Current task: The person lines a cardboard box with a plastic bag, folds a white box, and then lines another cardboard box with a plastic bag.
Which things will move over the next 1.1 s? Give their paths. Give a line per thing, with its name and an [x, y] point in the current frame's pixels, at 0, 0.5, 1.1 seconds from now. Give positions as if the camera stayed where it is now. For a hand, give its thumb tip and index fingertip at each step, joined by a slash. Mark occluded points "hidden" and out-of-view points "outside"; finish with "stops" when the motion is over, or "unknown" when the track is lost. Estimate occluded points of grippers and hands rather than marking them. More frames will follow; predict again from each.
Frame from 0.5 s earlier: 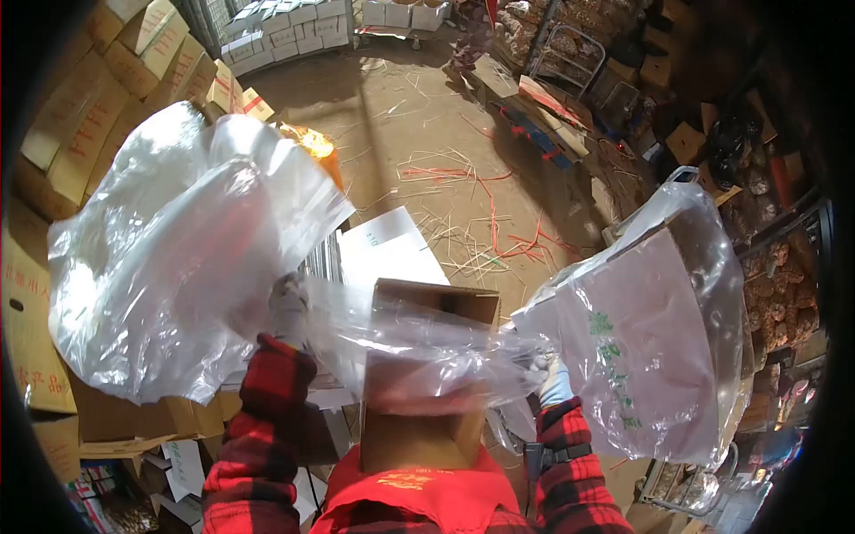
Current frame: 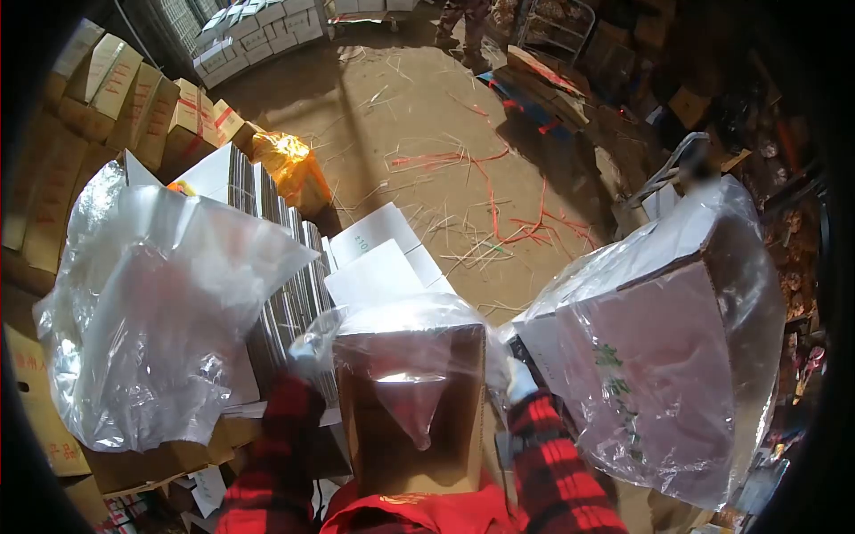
clear plastic liner bag: [407, 350] [409, 375] [410, 404]
left hand: [316, 328]/[326, 318] [323, 377]/[325, 371] [341, 477]/[348, 476]
right hand: [506, 347]/[490, 347] [500, 405]/[492, 397] [473, 477]/[475, 477]

